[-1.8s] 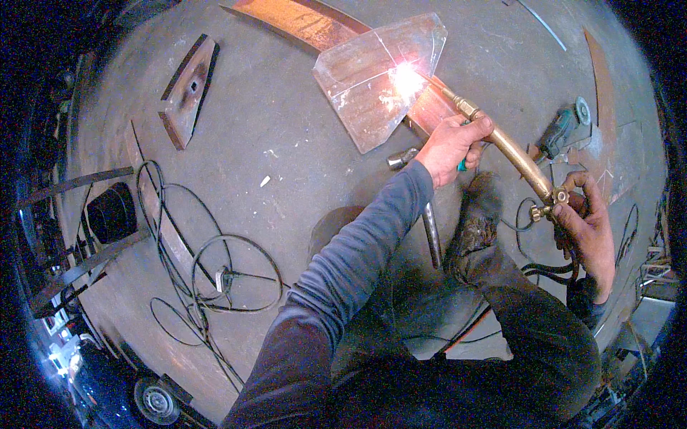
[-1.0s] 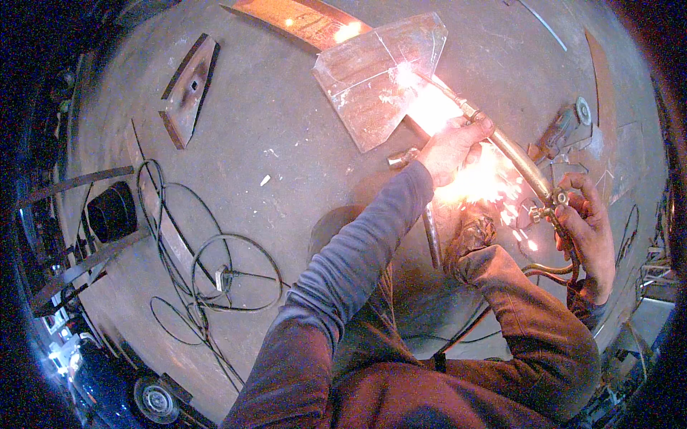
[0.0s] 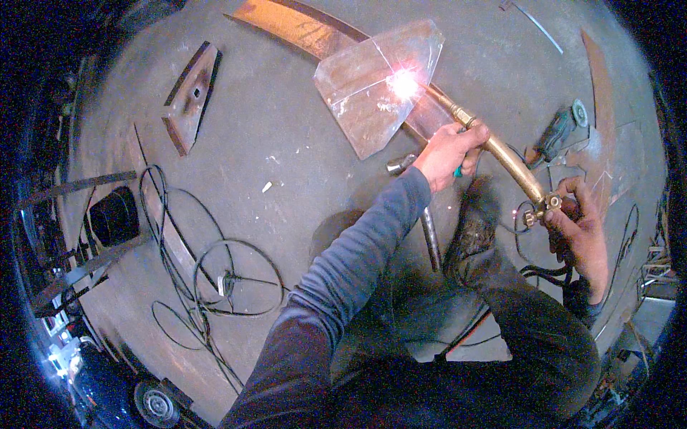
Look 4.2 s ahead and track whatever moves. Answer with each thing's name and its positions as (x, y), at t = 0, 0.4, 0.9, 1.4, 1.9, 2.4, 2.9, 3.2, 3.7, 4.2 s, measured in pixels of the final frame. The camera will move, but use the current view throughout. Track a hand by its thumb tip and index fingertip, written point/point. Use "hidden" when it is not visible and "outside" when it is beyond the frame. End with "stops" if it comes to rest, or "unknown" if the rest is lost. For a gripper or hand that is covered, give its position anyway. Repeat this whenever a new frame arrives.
brass gas cutting torch: (495, 145) (496, 133) (521, 81) (555, 74) (543, 72) (536, 69) (524, 73) (524, 77) (523, 78) (524, 86)
chalk-marked steel plate with rusty back: (376, 86) (376, 86) (376, 86) (376, 86) (367, 76) (368, 78) (360, 78) (363, 79) (361, 77) (375, 76)
small green lighter: (458, 172) (445, 168) (429, 165) hidden hidden hidden hidden hidden hidden hidden
left hand: (485, 129)/(485, 138) (490, 118)/(489, 126) (452, 160)/(454, 163) (403, 159)/(398, 151) (370, 161)/(347, 146) (363, 156)/(340, 143) (339, 149)/(328, 143) (344, 149)/(323, 139) (366, 156)/(344, 139) (369, 150)/(339, 117)
right hand: (549, 210)/(557, 191) (537, 225)/(540, 180) (554, 199)/(560, 155) (563, 186)/(568, 145) (560, 186)/(565, 142) (557, 191)/(561, 145) (551, 197)/(559, 149) (553, 201)/(559, 154) (552, 206)/(560, 159) (546, 210)/(558, 163)

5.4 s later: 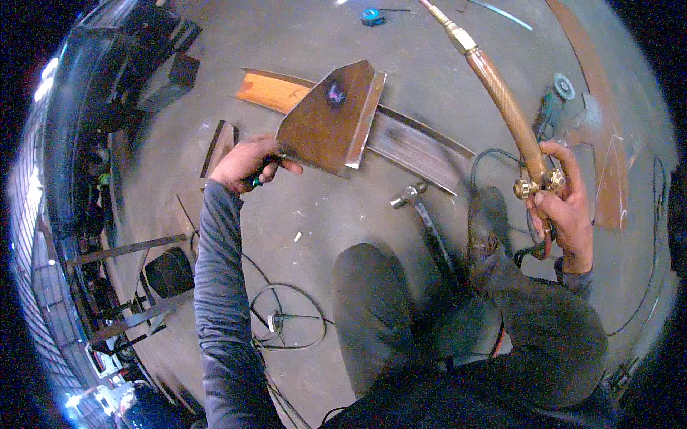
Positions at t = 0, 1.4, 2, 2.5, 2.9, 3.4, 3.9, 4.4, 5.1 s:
brass gas cutting torch: (488, 78) (461, 89) (452, 149) (452, 154) (450, 154) (445, 150) (443, 148) (447, 151) (451, 153)
chalk-marked steel plate with rusty back: (333, 120) (349, 124) stops
small green lighter: (257, 180) hidden (433, 187) (432, 187) (431, 188) (427, 186) (425, 184) (427, 187) (429, 188)
left hand: (284, 143)/(298, 149) (300, 159)/(296, 168) (447, 141)/(447, 134) (445, 145)/(444, 139) (443, 143)/(443, 140) (437, 140)/(438, 137) (434, 138)/(435, 134) (437, 140)/(438, 137) (442, 142)/(441, 140)
right hand: (538, 195)/(542, 145) (533, 199)/(536, 146) (504, 203)/(497, 192) (501, 202)/(503, 189) (496, 202)/(498, 189) (492, 199)/(494, 182) (489, 195)/(492, 182) (492, 198)/(495, 184) (496, 201)/(500, 186)

